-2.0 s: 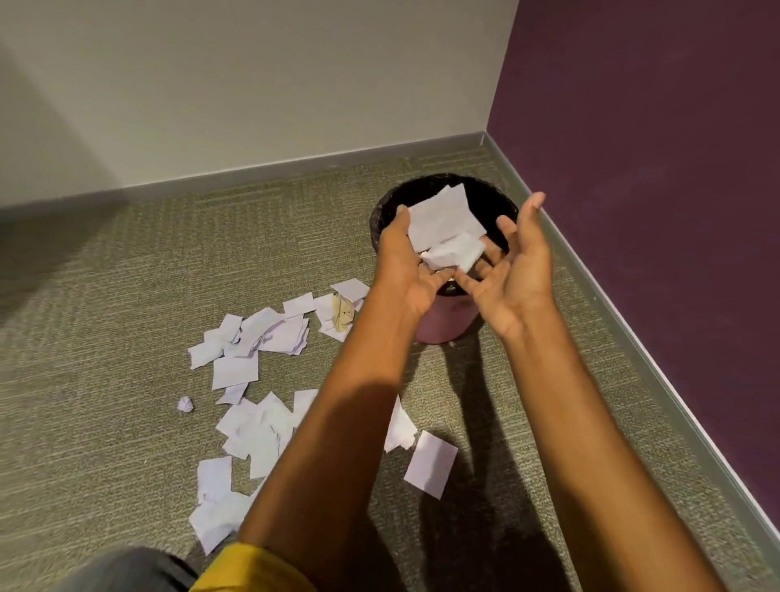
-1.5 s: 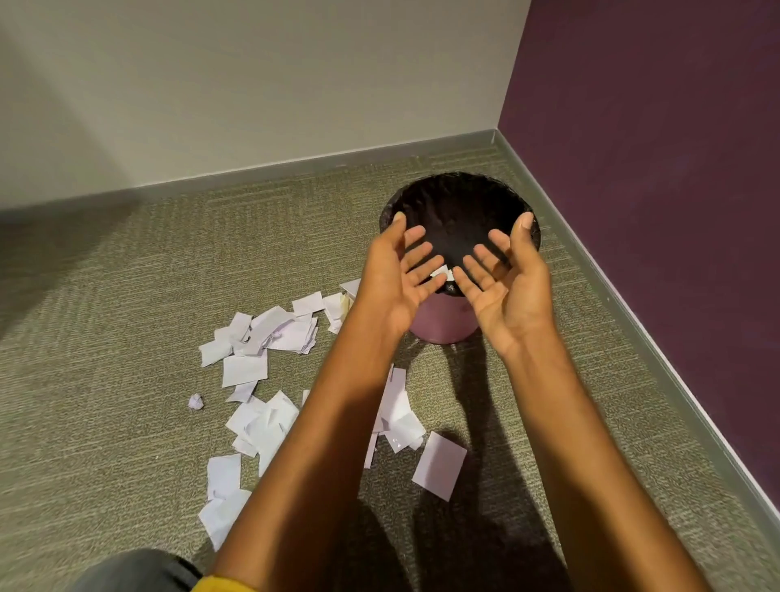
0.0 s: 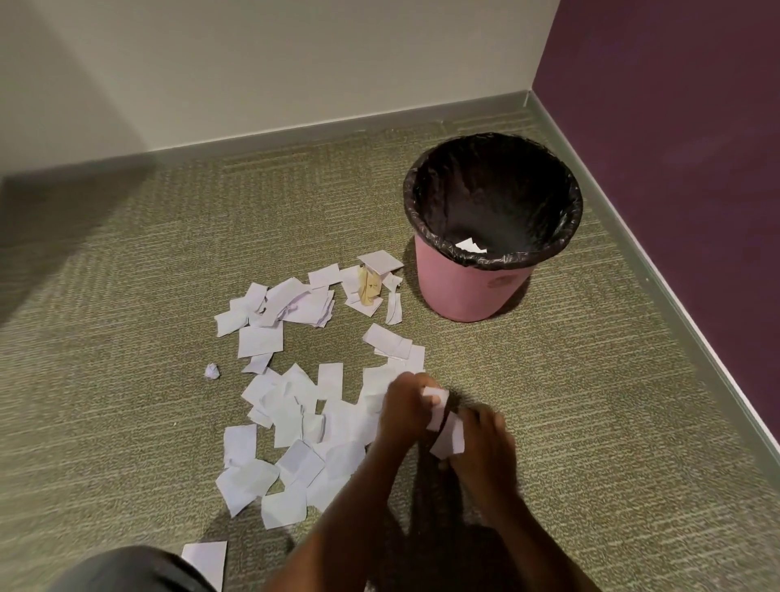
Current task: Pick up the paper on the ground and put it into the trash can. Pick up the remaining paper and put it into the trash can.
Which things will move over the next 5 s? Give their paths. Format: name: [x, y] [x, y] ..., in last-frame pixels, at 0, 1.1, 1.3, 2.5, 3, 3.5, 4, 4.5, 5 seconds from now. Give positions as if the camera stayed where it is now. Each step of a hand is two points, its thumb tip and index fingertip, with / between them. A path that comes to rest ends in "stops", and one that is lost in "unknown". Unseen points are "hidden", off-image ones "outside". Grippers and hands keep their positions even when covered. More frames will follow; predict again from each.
white paper slip: [450, 437] [422, 429] [424, 429] [423, 244] [496, 221] hidden hidden hidden hidden
bunch of white paper scraps: [434, 406] [376, 387] [370, 384] [415, 295] [467, 221] hidden hidden hidden hidden
left hand: [431, 401]/[431, 399] [375, 395]/[366, 369] [370, 391]/[369, 376] [389, 231]/[392, 227] [442, 204]/[432, 208] [348, 224]/[343, 215] [240, 392]/[235, 383] [235, 561]/[186, 546] [232, 568]/[199, 547]
right hand: [444, 473]/[461, 430] [425, 429]/[437, 407] [430, 428]/[437, 420] [428, 241]/[426, 236] [516, 165]/[492, 197] [502, 172]/[487, 198] [347, 311]/[347, 316] [338, 470]/[325, 440] [346, 471]/[341, 457]

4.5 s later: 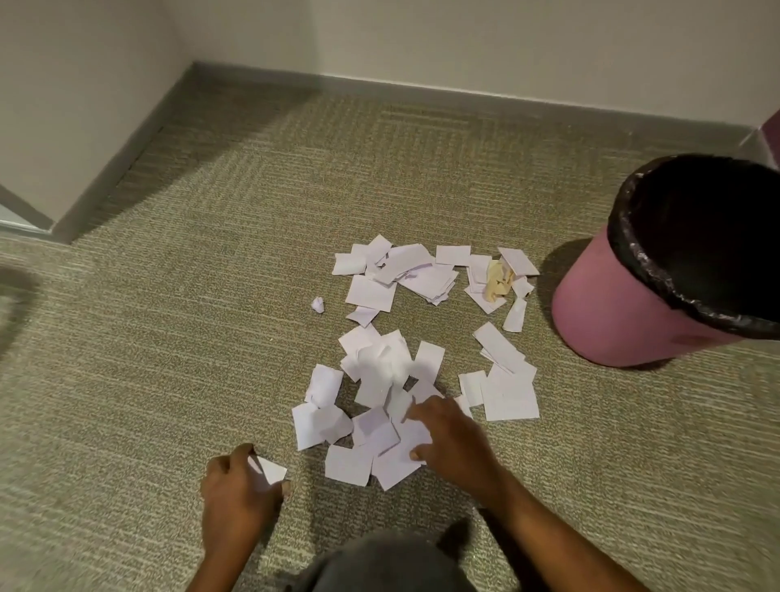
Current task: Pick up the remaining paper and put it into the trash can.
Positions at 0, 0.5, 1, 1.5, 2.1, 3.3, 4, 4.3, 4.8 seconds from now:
white paper slip: [267, 471] [270, 470] [265, 474] [264, 470] [261, 469] [323, 380] [521, 250] [748, 182] hidden
bunch of white paper scraps: [375, 431] [375, 431] [375, 431] [379, 414] [375, 395] [385, 383] [578, 207] [776, 182] hidden
left hand: [289, 492]/[251, 456] [283, 496]/[261, 463] [263, 490]/[262, 462] [285, 483]/[253, 457] [269, 493]/[265, 469] [324, 386]/[316, 381] [534, 214]/[530, 204] [724, 113]/[733, 182] [687, 115]/[651, 187]
right hand: [415, 455]/[409, 420] [417, 459]/[420, 444] [391, 451]/[386, 424] [384, 433]/[383, 417] [372, 396]/[386, 369] [379, 402]/[390, 393] [562, 207]/[578, 197] outside/[767, 169] outside/[746, 222]

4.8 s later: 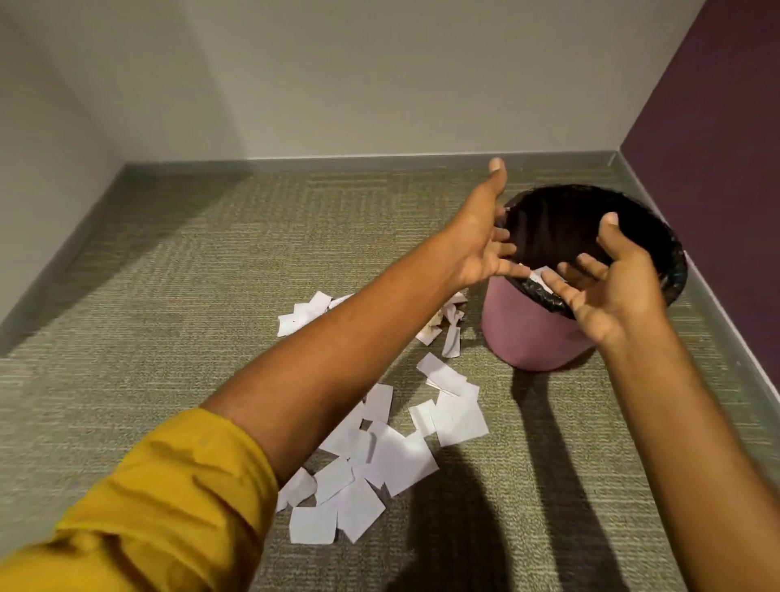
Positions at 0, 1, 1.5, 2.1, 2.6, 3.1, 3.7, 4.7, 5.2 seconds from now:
bunch of white paper scraps: hidden [454, 403] [461, 404] [444, 398] [447, 400] [446, 395] [454, 388] [568, 243] hidden
left hand: [505, 167]/[510, 218] [431, 377]/[449, 361] [430, 384]/[436, 373] [426, 378]/[429, 356] [439, 389]/[446, 366] [423, 380]/[420, 355] [426, 377]/[425, 371] [526, 178]/[545, 223] [491, 220]/[508, 250]
right hand: [604, 216]/[586, 234] [439, 438]/[478, 404] [457, 425]/[478, 406] [447, 427]/[464, 390] [447, 431]/[464, 391] [445, 429]/[464, 384] [457, 407]/[466, 387] [606, 222]/[590, 221] [596, 244]/[577, 245]

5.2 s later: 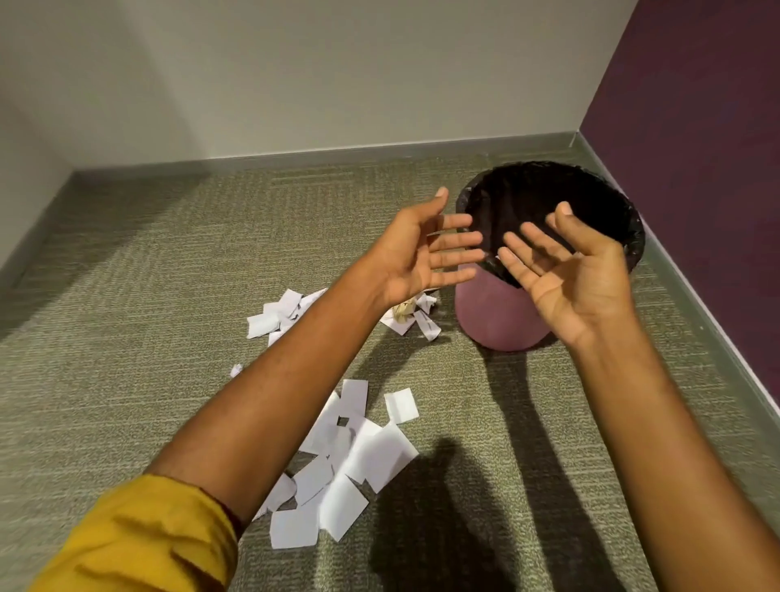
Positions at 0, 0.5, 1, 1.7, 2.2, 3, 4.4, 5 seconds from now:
bunch of white paper scraps: [385, 453] [385, 453] [385, 453] [385, 453] [376, 443] [380, 389] hidden hidden
bunch of white paper scraps: [296, 393] [296, 393] [296, 393] [296, 393] [296, 393] [296, 393] [296, 393] [317, 412]
left hand: [449, 197]/[470, 228] [387, 349]/[381, 340] [345, 415]/[359, 376] [342, 376]/[345, 361] [332, 458]/[343, 416] [358, 385]/[358, 371] [416, 185]/[458, 219] [318, 427]/[302, 385]
right hand: [553, 213]/[537, 218] [414, 323]/[414, 315] [409, 410]/[384, 382] [412, 422]/[401, 401] [384, 428]/[380, 408] [399, 399]/[402, 383] [580, 214]/[521, 234] [347, 395]/[356, 376]

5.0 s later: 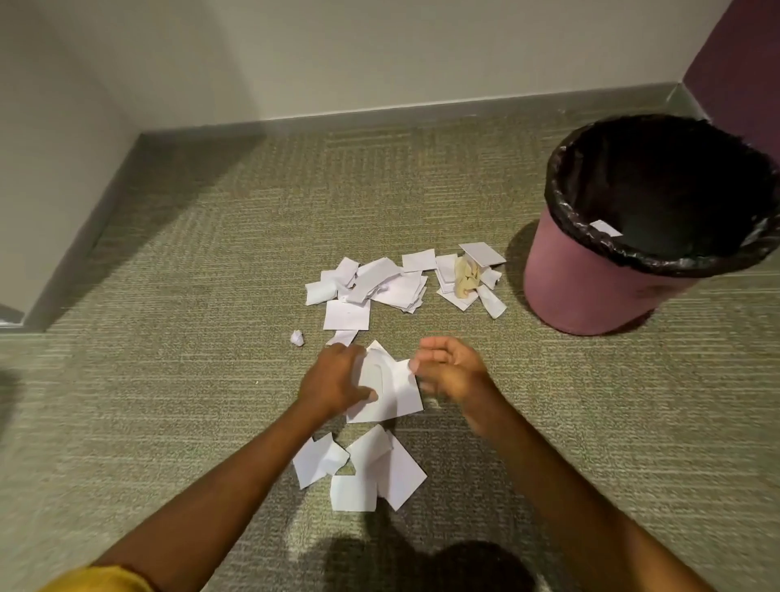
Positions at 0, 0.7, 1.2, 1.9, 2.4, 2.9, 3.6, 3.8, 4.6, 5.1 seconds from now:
bunch of white paper scraps: [384, 386] [375, 384] [355, 375] [359, 370] [385, 360] [423, 293] [656, 160] [643, 211] hidden hidden
left hand: [379, 399]/[362, 356] [357, 388]/[346, 383] [310, 368]/[320, 371] [334, 374]/[318, 378] [351, 391]/[331, 395] [401, 285]/[421, 298] [608, 140]/[635, 138] [611, 138]/[644, 148] [348, 440]/[335, 413] [322, 459]/[327, 437]
right hand: [411, 371]/[419, 351] [395, 422]/[414, 376] [389, 385]/[394, 354] [388, 377]/[402, 375] [421, 363]/[425, 351] [447, 282]/[439, 276] [695, 181]/[687, 170] [683, 199]/[665, 206] [408, 372]/[411, 360] [365, 466]/[363, 431]

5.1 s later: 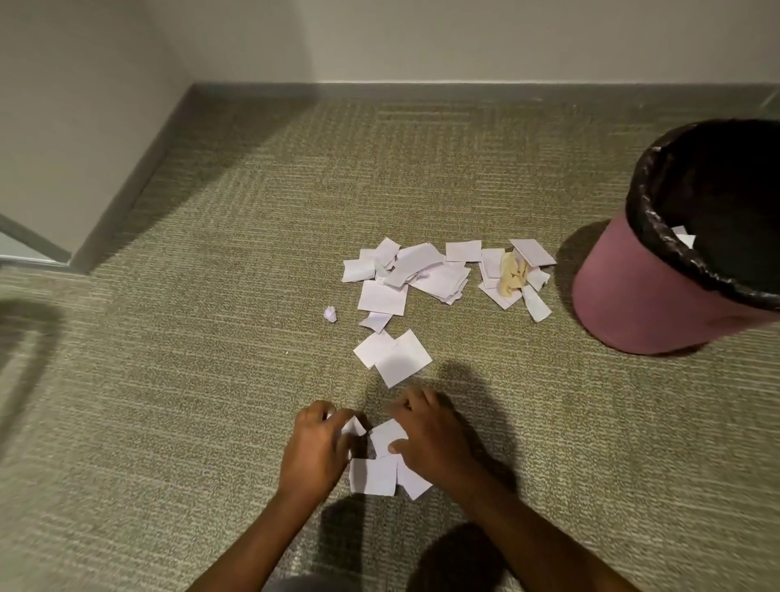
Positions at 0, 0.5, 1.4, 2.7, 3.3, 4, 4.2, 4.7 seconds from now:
bunch of white paper scraps: [397, 452] [415, 448] [415, 453] [676, 213] hidden hidden hidden hidden
creased white paper scrap: [350, 427] [333, 431] [336, 438] [653, 182] hidden hidden hidden hidden
small crumpled white paper: hidden hidden hidden hidden hidden [370, 405] [374, 382] [360, 389]
left hand: [346, 438]/[353, 417] [327, 416]/[317, 422] [350, 446]/[328, 432] [645, 132]/[664, 193] [670, 121]/[677, 194] [405, 357]/[403, 353] [392, 388]/[378, 372] [353, 401]/[365, 380]
right hand: [388, 452]/[389, 417] [411, 435]/[412, 409] [427, 442]/[427, 432] outside/[689, 190] outside/[747, 224] [455, 362]/[449, 357] [422, 399]/[421, 391] [396, 468]/[399, 434]

